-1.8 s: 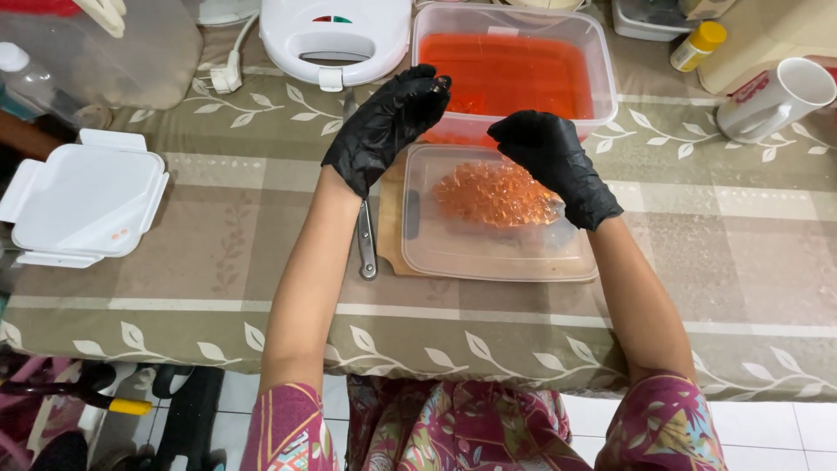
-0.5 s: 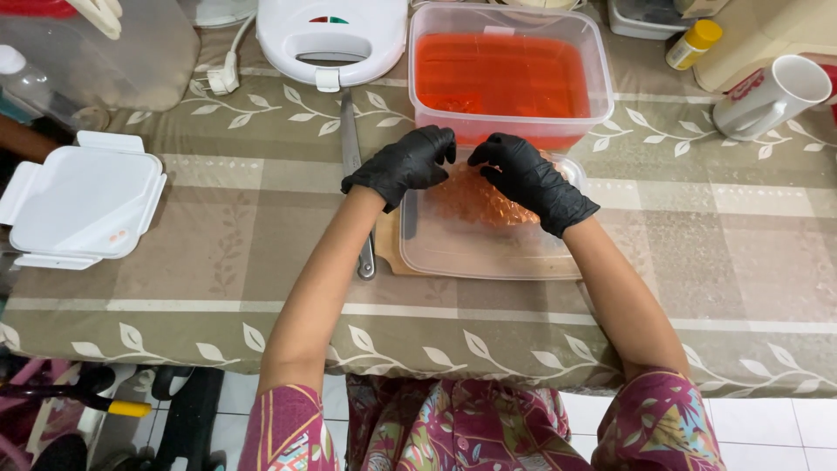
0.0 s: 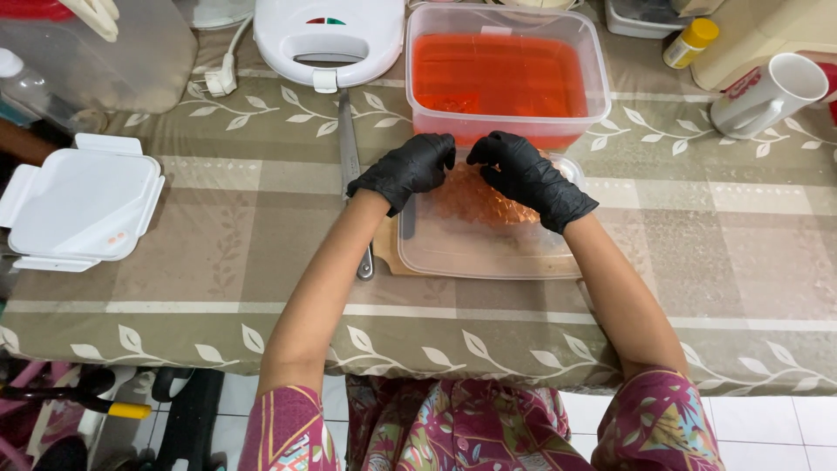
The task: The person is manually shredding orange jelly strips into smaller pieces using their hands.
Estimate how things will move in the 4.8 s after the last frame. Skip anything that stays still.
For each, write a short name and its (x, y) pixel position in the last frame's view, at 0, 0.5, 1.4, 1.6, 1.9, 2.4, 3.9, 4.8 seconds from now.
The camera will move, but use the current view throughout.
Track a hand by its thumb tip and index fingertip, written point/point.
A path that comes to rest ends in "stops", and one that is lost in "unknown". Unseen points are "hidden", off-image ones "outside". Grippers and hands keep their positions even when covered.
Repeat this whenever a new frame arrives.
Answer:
left hand: (445, 171)/(454, 152) (438, 105)/(441, 101) (442, 159)/(444, 146) (431, 194)/(442, 175) (445, 193)/(449, 178) (440, 175)/(452, 156) (425, 91)/(437, 80) (488, 169)/(495, 137)
right hand: (480, 167)/(475, 160) (493, 158)/(478, 149) (480, 91)/(472, 73) (481, 116)/(473, 103) (483, 173)/(484, 156) (483, 171)/(475, 156) (489, 150)/(481, 140) (563, 158)/(554, 142)

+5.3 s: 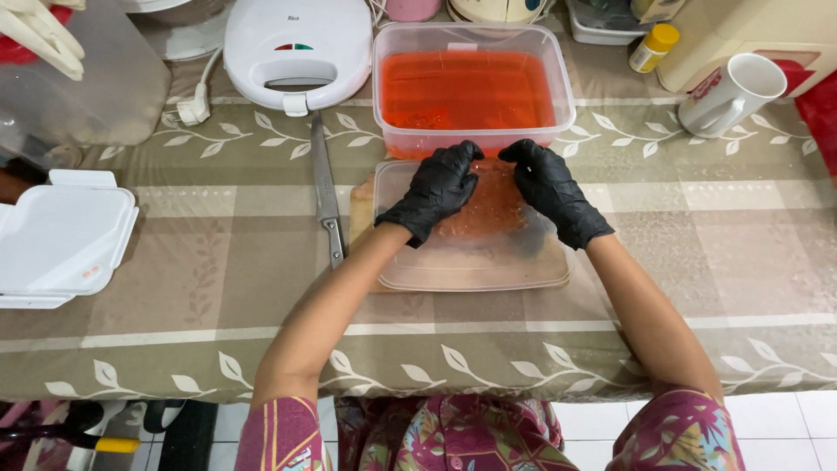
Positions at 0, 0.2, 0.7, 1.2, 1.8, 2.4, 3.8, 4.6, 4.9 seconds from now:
pile of chopped orange jelly: (480, 204) (480, 205) (478, 204) (479, 206) (474, 216) (467, 215) (463, 212) stops
left hand: (476, 178)/(482, 153) (478, 176)/(480, 152) (457, 179)/(467, 162) (472, 179)/(475, 143) (469, 200)/(471, 158) (422, 191)/(421, 166) (424, 191)/(425, 180) (415, 176)/(423, 162) (407, 169)/(416, 160)
right hand: (516, 167)/(501, 150) (509, 166)/(494, 152) (509, 169)/(491, 160) (496, 164)/(479, 148) (482, 194)/(468, 182) (529, 180)/(514, 174) (521, 203)/(517, 190) (510, 170)/(507, 152) (469, 113)/(455, 105)

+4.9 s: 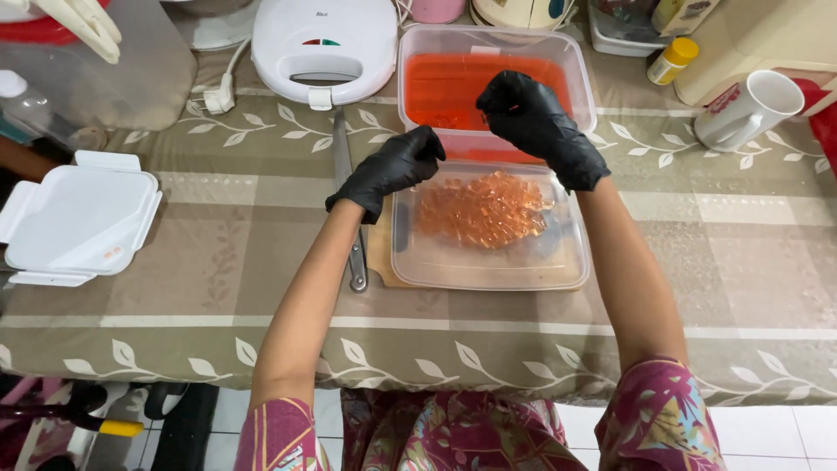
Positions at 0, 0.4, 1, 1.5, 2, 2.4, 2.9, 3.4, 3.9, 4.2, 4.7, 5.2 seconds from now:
left hand: (430, 167)/(439, 159) (424, 185)/(427, 164) (416, 178)/(425, 171) (420, 116)/(425, 111) (425, 120)/(431, 116) (425, 180)/(433, 167) (431, 186)/(435, 171) (440, 184)/(440, 164) (446, 183)/(444, 154) (441, 186)/(442, 160) (437, 148)/(431, 135) (420, 117)/(415, 115)
right hand: (495, 115)/(482, 106) (471, 146)/(465, 131) (454, 189)/(450, 173) (464, 178)/(459, 171) (474, 131)/(474, 124) (457, 164)/(447, 152) (449, 188)/(441, 183) (457, 165)/(453, 155) (476, 128)/(470, 116) (465, 179)/(451, 172) (452, 186)/(447, 177) (465, 152)/(456, 148)

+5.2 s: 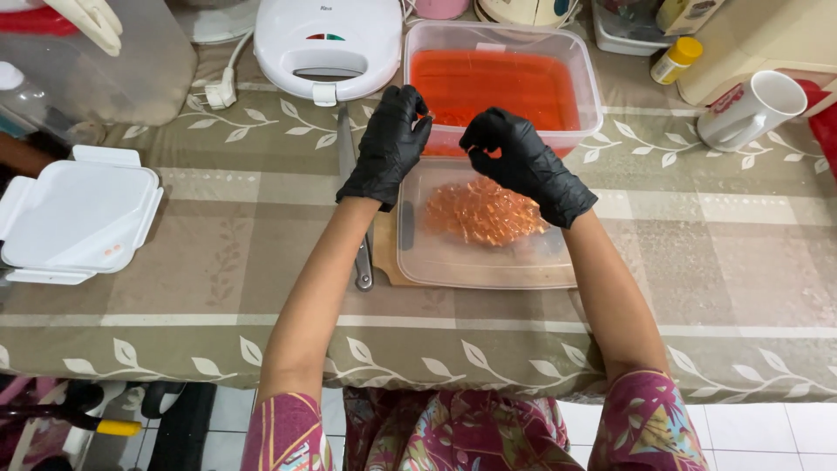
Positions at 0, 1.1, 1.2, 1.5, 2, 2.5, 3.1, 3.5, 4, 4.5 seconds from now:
left hand: (426, 114)/(422, 112) (473, 186)/(477, 171) (476, 186)/(479, 172) (478, 188)/(480, 176) (473, 190)/(481, 157) (449, 154)/(462, 142) (436, 110)/(447, 92) (476, 171)/(483, 150) (484, 178)/(487, 154) (471, 173)/(480, 141)
right hand: (473, 150)/(464, 146) (507, 178)/(496, 169) (505, 183)/(494, 175) (499, 187)/(493, 173) (510, 179)/(502, 162) (488, 115)/(482, 96) (505, 164)/(486, 158) (482, 182)/(478, 170) (484, 182)/(484, 171) (497, 176)/(497, 160)

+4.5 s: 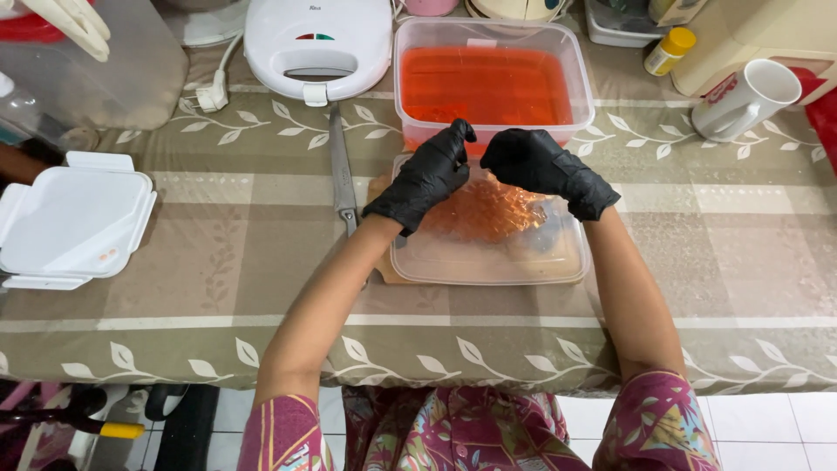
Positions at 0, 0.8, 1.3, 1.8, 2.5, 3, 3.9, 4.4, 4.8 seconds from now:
left hand: (464, 169)/(472, 137) (425, 103)/(427, 78) (443, 185)/(446, 166) (440, 185)/(439, 176) (437, 181)/(443, 169) (436, 179)/(443, 169) (430, 110)/(442, 95) (419, 182)/(429, 166) (413, 199)/(424, 180)
right hand: (489, 172)/(489, 156) (467, 106)/(455, 90) (499, 184)/(490, 167) (491, 182)/(484, 170) (482, 182)/(478, 175) (479, 153)/(476, 136) (495, 173)/(483, 161) (489, 183)/(484, 167) (484, 188)/(484, 168)

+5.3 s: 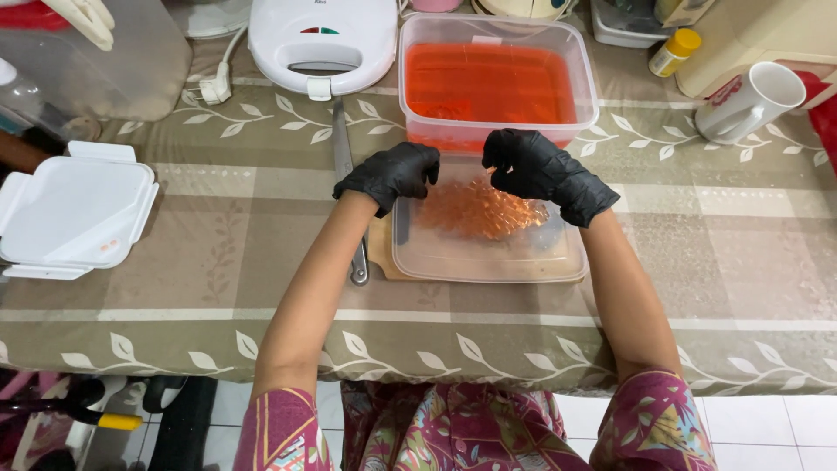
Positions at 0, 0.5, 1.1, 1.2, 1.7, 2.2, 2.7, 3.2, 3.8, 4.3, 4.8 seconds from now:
small orange jelly piece: (490, 170) (470, 101) hidden hidden hidden hidden hidden hidden hidden hidden hidden
small orange jelly piece: hidden hidden hidden hidden hidden hidden hidden hidden (444, 182) (439, 134) hidden
left hand: (421, 195)/(432, 180) (424, 189)/(433, 176) (419, 120)/(424, 116) (417, 114)/(427, 106) (420, 101)/(429, 86) (437, 158)/(444, 141) (434, 196)/(448, 182) (439, 195)/(448, 178) (443, 181)/(457, 158) (444, 141)/(447, 120) (434, 108)/(433, 91)
right hand: (489, 180)/(488, 164) (481, 101)/(470, 95) (507, 163)/(491, 157) (505, 172)/(489, 160) (504, 176)/(487, 169) (495, 156)/(483, 145) (463, 98)/(461, 82) (484, 179)/(477, 164) (471, 188)/(467, 174) (470, 186)/(469, 174) (489, 185)/(472, 174)

